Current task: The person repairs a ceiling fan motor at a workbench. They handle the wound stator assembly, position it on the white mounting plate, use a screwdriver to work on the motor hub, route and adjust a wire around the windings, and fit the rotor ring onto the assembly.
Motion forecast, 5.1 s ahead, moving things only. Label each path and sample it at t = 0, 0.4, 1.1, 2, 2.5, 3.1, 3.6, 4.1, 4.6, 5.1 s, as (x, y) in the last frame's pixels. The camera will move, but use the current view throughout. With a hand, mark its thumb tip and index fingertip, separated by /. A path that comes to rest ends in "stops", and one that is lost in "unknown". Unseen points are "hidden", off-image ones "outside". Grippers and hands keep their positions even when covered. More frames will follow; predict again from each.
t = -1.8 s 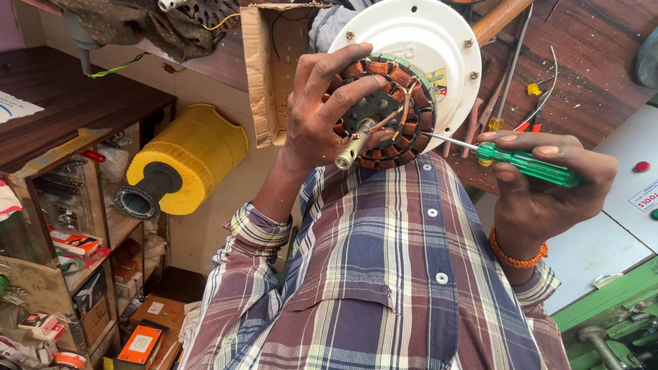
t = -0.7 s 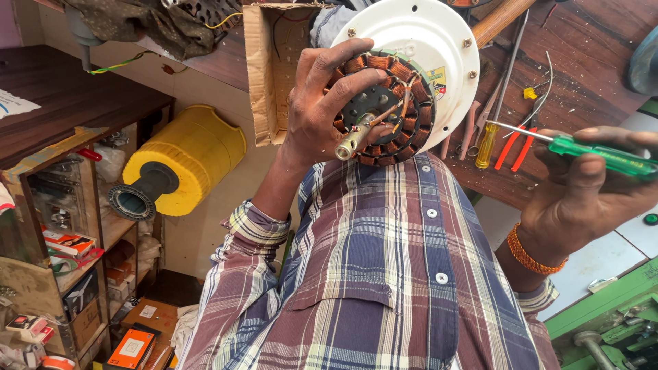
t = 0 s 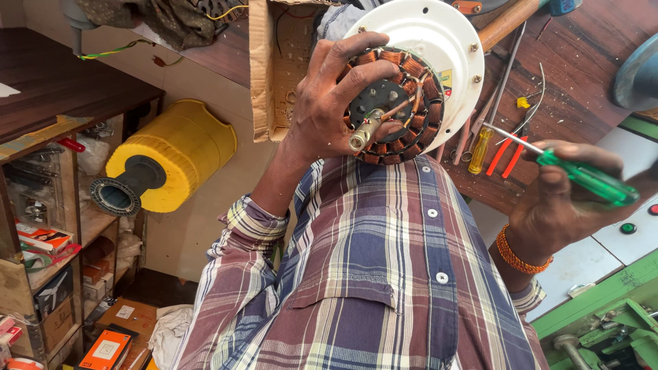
green-handled screwdriver: (563, 166) (522, 172) (514, 175) (531, 172) (530, 168) (517, 166) (529, 170) (501, 177) (487, 177) (493, 169)
right hand: (546, 167)/(636, 163) (498, 169)/(572, 156) (497, 172)/(547, 162) (515, 172)/(567, 157) (516, 175)/(562, 156) (506, 171)/(546, 151) (517, 173)/(547, 157) (480, 171)/(524, 166) (457, 164)/(497, 160) (468, 165)/(501, 155)

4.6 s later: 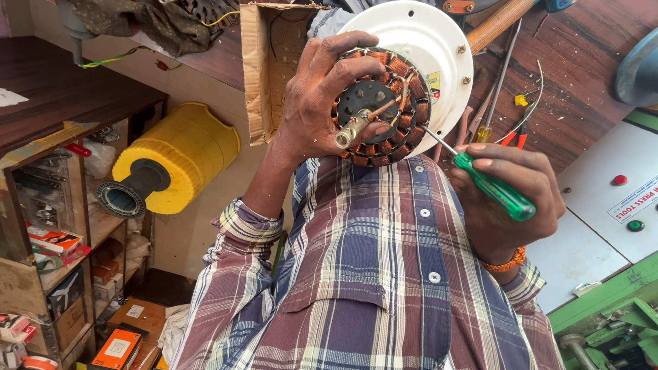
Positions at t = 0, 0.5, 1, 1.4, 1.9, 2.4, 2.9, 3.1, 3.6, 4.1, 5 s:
green-handled screwdriver: (479, 177) (486, 168) (560, 188) (566, 183) (503, 162) (491, 156) (474, 181) (475, 174) (464, 157) (565, 131) (480, 130)
left hand: (392, 124)/(376, 72) (391, 125)/(377, 72) (397, 119)/(380, 61) (399, 122)/(383, 62) (394, 124)/(380, 69) (390, 126)/(374, 71) (386, 133)/(378, 81) (385, 130)/(378, 77) (382, 122)/(368, 69) (383, 118)/(372, 65) (414, 115)/(393, 46)
right hand: (449, 165)/(488, 159) (460, 165)/(493, 155) (563, 203)/(583, 169) (569, 198)/(591, 164) (478, 160)/(514, 142) (461, 163)/(482, 136) (453, 188)/(474, 172) (455, 173)/(479, 171) (477, 169)/(474, 157) (556, 138)/(542, 124) (446, 105)/(457, 88)

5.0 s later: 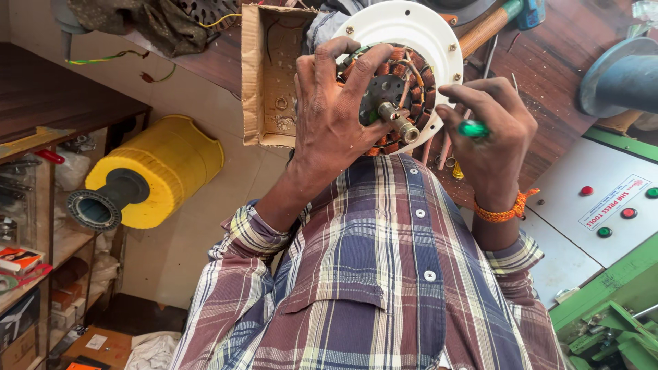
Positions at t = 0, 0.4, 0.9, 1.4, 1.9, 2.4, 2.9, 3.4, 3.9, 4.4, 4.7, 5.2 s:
copper-wound fan stator with white plate: (395, 89) (396, 90) (399, 89) (396, 92) (392, 94) (389, 98) (378, 97) (367, 97) (385, 92) (389, 90) stops
green-handled screwdriver: (470, 128) (448, 114) (477, 138) (470, 148) (449, 147) (444, 157) (507, 139) (477, 138) stops
thin white wire strip: (515, 84) (515, 84) (515, 84) (515, 84) (515, 84) (515, 84) (515, 84) (543, 106) (551, 150) (608, 133) (591, 146) (536, 156)
left hand: (406, 117)/(389, 48) (415, 123)/(392, 47) (411, 122)/(394, 52) (401, 119)/(390, 54) (396, 118)/(378, 56) (394, 124)/(371, 64) (387, 121)/(357, 63) (374, 118)/(344, 63) (389, 112)/(367, 58) (394, 109)/(378, 46) (392, 110)/(382, 43) (393, 112)/(389, 49)
right hand: (435, 109)/(447, 91) (434, 102)/(444, 95) (453, 112)/(464, 116) (429, 126)/(447, 109) (426, 117)/(437, 115) (424, 123)/(433, 123) (491, 135)/(503, 132) (510, 90)/(522, 87) (555, 118)/(569, 114) (576, 109)/(579, 105) (550, 110)/(557, 104) (477, 109)/(495, 104)

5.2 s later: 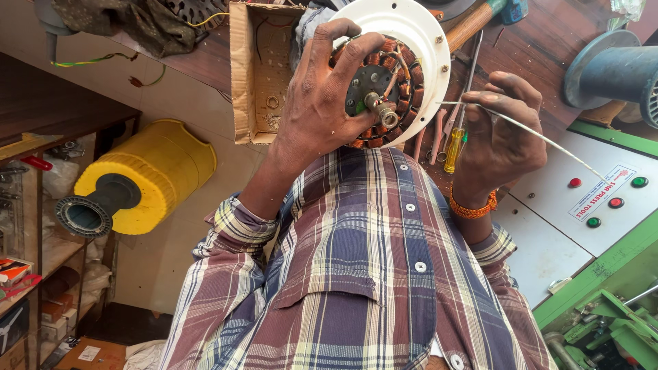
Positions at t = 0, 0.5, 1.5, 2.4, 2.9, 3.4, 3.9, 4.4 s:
thin white wire strip: (524, 127) (516, 126) (515, 124) (513, 126) (517, 134) (517, 111) (500, 66) (485, 58)
right hand: (467, 99)/(485, 93) (464, 101)/(482, 97) (459, 99)/(478, 92) (456, 98)/(474, 91) (460, 105)/(475, 98) (471, 91)/(489, 89) (470, 83)/(488, 75) (460, 76)/(477, 68)

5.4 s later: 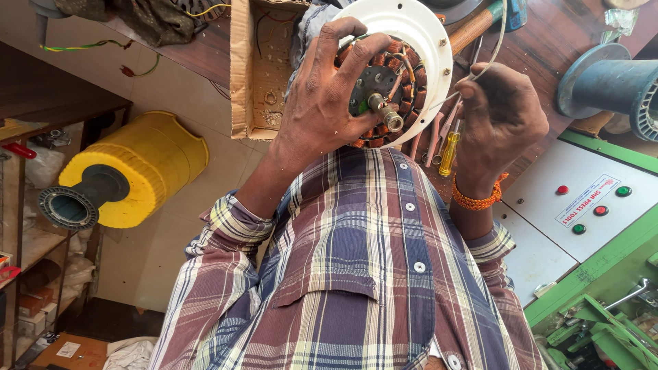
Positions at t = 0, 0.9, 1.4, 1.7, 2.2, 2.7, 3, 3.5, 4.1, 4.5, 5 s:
thin white wire strip: (489, 64) (481, 64) (497, 68) (491, 68) (486, 72) (488, 71) (486, 74) (483, 76) (503, 78) (532, 97) (564, 105)
left hand: (388, 109)/(384, 41) (390, 108)/(384, 42) (388, 107)/(385, 41) (390, 108)/(386, 40) (389, 108)/(385, 40) (386, 106)/(383, 40) (387, 106)/(384, 41) (387, 107)/(385, 41) (378, 115)/(386, 42) (370, 119)/(370, 35) (382, 98)/outside
right hand: (463, 79)/(479, 71) (455, 83)/(475, 76) (465, 84)/(483, 82) (463, 82)/(480, 79) (460, 83)/(477, 78) (461, 83)/(478, 78) (462, 83)/(479, 78) (460, 83)/(477, 79) (475, 84)/(488, 87) (517, 95)/(523, 96) (547, 105)/(546, 108)

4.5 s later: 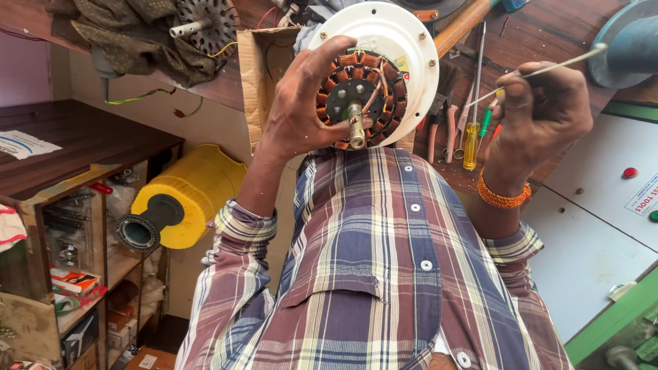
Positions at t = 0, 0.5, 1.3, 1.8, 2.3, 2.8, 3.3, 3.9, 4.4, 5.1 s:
copper-wound fan stator with white plate: (368, 90) (369, 77) (366, 76) (368, 75) (371, 75) (374, 70) (368, 69) (373, 74) stops
thin white wire strip: (535, 73) (576, 75) (579, 83) (581, 107) (575, 101) (559, 84) (532, 82) (531, 74) (521, 75) (507, 72)
left hand: (366, 121)/(343, 43) (375, 100)/(345, 6) (368, 98)/outside (375, 94)/outside (370, 93)/(357, 54) (401, 122)/(394, 105) (400, 118)/(397, 107) (390, 126)/(386, 107) (400, 119)/(396, 111) (407, 119)/(401, 108)
right hand: (516, 74)/(527, 73) (553, 79)/(558, 82) (577, 88)/(577, 86) (577, 106)/(576, 110) (552, 111)/(553, 110) (547, 94)/(547, 95) (506, 98)/(507, 96) (508, 90)/(510, 85) (462, 98)/(483, 85) (450, 90)/(468, 74)

